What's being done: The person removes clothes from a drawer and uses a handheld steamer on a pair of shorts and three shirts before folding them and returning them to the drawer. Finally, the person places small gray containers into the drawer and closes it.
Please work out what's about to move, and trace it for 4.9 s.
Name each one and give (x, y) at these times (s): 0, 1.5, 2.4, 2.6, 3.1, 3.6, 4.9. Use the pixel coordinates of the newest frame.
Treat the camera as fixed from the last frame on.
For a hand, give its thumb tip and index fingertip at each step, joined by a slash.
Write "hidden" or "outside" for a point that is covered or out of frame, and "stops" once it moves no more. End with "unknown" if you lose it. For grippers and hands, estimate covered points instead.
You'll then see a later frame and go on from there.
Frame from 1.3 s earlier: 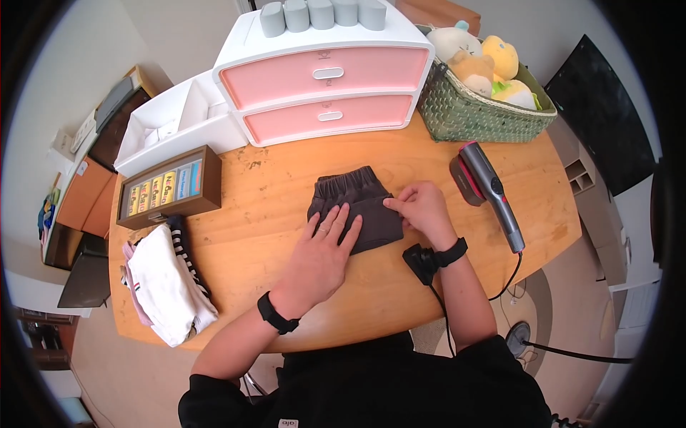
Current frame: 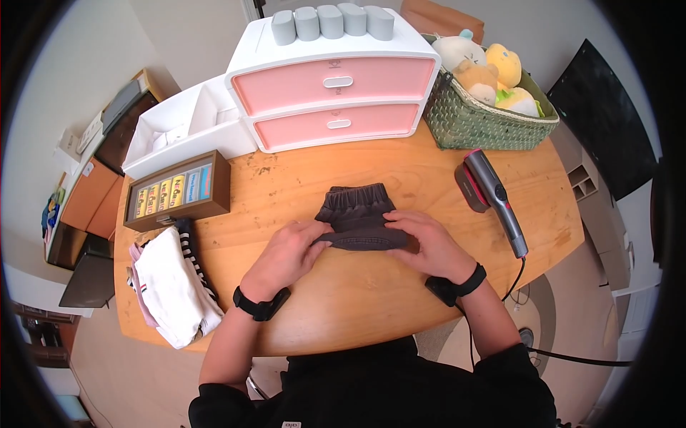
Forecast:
dark gray shorts: (359, 219) (347, 267) (285, 221) (272, 221) (263, 210) (284, 161) (285, 145)
lower pink drawer: (338, 126) (338, 126) (338, 139) (340, 161) (343, 183) stops
left hand: (326, 243)/(330, 229) (357, 294)/(358, 252) (279, 216)/(291, 205) (264, 216)/(275, 203) (253, 199)/(268, 198) (274, 139)/(267, 149) (270, 169)/(257, 169)
right hand: (396, 249)/(390, 225) (363, 258)/(354, 235) (336, 134)/(333, 144) (340, 163)/(337, 168) (337, 201)/(336, 214) (276, 130)/(282, 147) (279, 126)/(297, 133)

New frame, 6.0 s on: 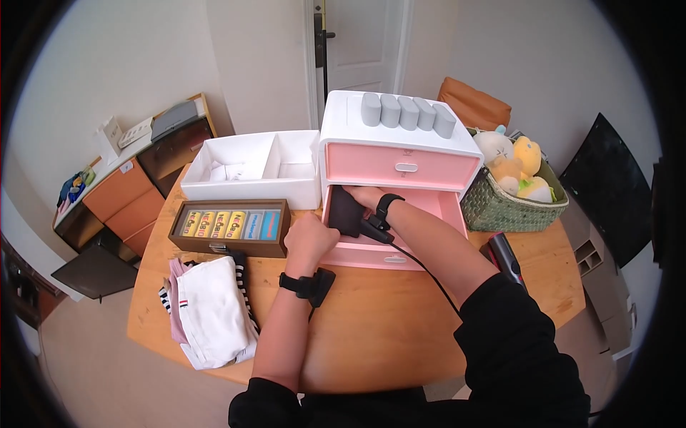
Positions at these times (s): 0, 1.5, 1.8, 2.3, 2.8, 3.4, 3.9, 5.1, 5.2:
dark gray shorts: (345, 212) (364, 212) (372, 219) (358, 204) (358, 213) (367, 205) hidden hidden hidden
lower pink drawer: (394, 248) (394, 248) (394, 248) (394, 248) (396, 253) (396, 239) (394, 204) stops
left hand: (328, 234)/(317, 231) (340, 230)/(324, 227) (343, 231)/(328, 226) (381, 232)/(370, 210) (392, 255)/(363, 244) (381, 240)/(367, 229) (362, 222)/(354, 217) (201, 323)/(180, 318) (200, 320)/(184, 319)
right hand: (339, 181)/(345, 186) (378, 209)/(380, 195) (388, 223)/(378, 212) (361, 198)/(361, 183) (362, 200)/(375, 194) (409, 229)/(423, 214) (394, 245)/(402, 211) (225, 315)/(236, 308) (226, 313)/(235, 307)

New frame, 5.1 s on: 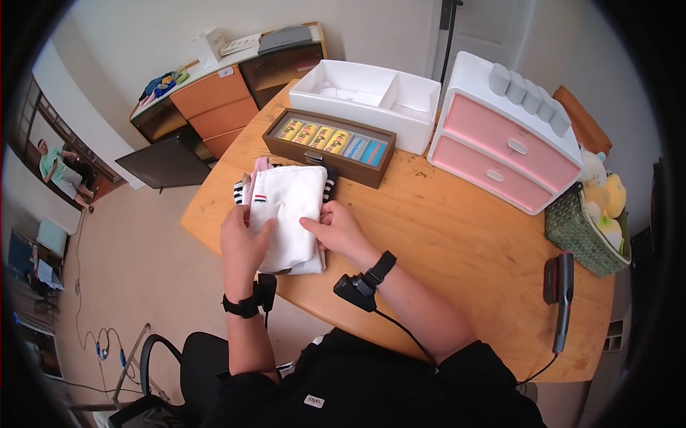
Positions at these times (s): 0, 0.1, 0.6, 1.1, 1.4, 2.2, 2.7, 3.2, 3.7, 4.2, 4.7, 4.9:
white shorts with navy stripes: (287, 216) (288, 216) (346, 194) (465, 254) (463, 272) (460, 280) (520, 232) (561, 206) (493, 271) (480, 264) (473, 257) (473, 257)
left hand: (271, 223)/(251, 213) (272, 220)/(254, 215) (347, 237)/(350, 222) (435, 277)/(448, 244) (438, 269)/(470, 235) (460, 242)/(468, 233) (507, 170)/(503, 169) (512, 173)/(491, 144) (468, 174)/(456, 145) (401, 293)/(420, 246) (451, 347)/(470, 311) (436, 338)/(447, 295)
right hand: (300, 222)/(312, 220) (301, 221)/(311, 219) (361, 200)/(349, 200) (480, 248)/(477, 234) (483, 260)/(497, 247) (477, 284)/(481, 271) (551, 249)/(555, 235) (585, 245)/(594, 223) (555, 221)/(557, 202) (490, 321)/(508, 286) (557, 280)/(570, 280) (560, 279)/(570, 278)

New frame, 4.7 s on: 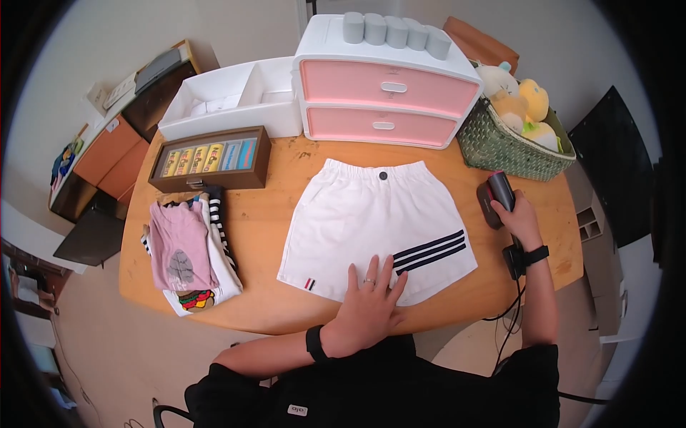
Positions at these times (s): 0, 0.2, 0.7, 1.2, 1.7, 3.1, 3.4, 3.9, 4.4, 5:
gray and pink handheld steamer: (502, 205) (502, 203) (329, 256) (328, 189) (328, 236) (420, 187) (432, 220) (421, 222) (419, 183) (457, 271)
left hand: (401, 316)/(404, 273) (378, 314)/(368, 268) (350, 323)/(327, 286) (347, 323)/(327, 286) (357, 327)/(350, 289) (379, 324)/(381, 286) (406, 336)/(414, 298) (399, 332)/(414, 298) (398, 330)/(415, 298) (387, 294)/(380, 252)
right hand: (495, 204)/(511, 199) (498, 202)/(510, 197) (341, 277)/(349, 243) (339, 205)/(353, 176) (347, 259)/(352, 221) (422, 210)/(430, 175) (433, 239)/(444, 206) (426, 245)/(429, 210) (418, 200)/(431, 174) (463, 290)/(458, 256)

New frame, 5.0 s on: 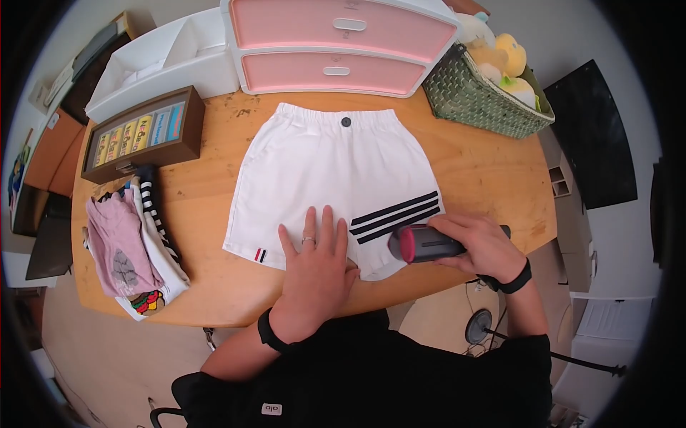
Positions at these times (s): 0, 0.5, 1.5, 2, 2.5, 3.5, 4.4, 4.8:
white shorts with navy stripes: (338, 187) (338, 187) (338, 187) (340, 186) (356, 194) (292, 179) (297, 197) (304, 206)
gray and pink handheld steamer: (434, 243) (396, 208) (499, 178) (508, 190) stops
left hand: (352, 270)/(340, 222) (355, 272)/(342, 223) (282, 165)/(262, 138) (299, 145)/(288, 122) (421, 129)/(398, 118) (277, 121)/(280, 124) (260, 181)/(260, 161) (280, 137)/(265, 134)
right hand: (441, 263)/(434, 225) (403, 233)/(404, 190) (500, 191)/(512, 169) (438, 226)/(455, 222) (441, 228)/(448, 228) (261, 259)/(256, 248) (353, 219)/(362, 202) (339, 152)/(350, 132)

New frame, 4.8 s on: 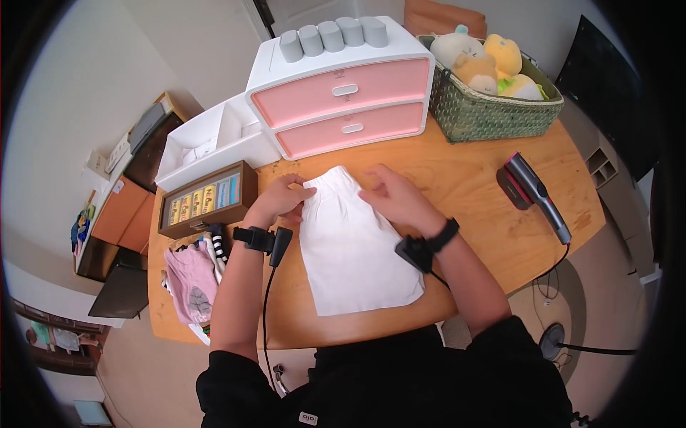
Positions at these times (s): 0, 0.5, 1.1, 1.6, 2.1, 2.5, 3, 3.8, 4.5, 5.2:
white shorts with navy stripes: (352, 246) (354, 250) (356, 246) (393, 232) (379, 238) (383, 236) (372, 227) (381, 274) (388, 256) (388, 273)
left hand: (316, 192)/(306, 191) (310, 196)/(302, 190) (331, 298)/(332, 276) (366, 199)/(380, 183) (345, 193)/(351, 187) (358, 209)/(367, 195) (398, 274)/(416, 243) (363, 350)/(391, 328) (371, 304)/(372, 287) (369, 277)/(357, 265)
right hand: (360, 195)/(370, 177) (342, 186)/(357, 177) (417, 262)/(428, 260) (445, 207)/(444, 198) (440, 259)/(430, 254) (446, 262)/(438, 257) (438, 244)/(446, 234) (420, 329)/(407, 318) (412, 247)/(408, 255) (400, 263)/(399, 252)

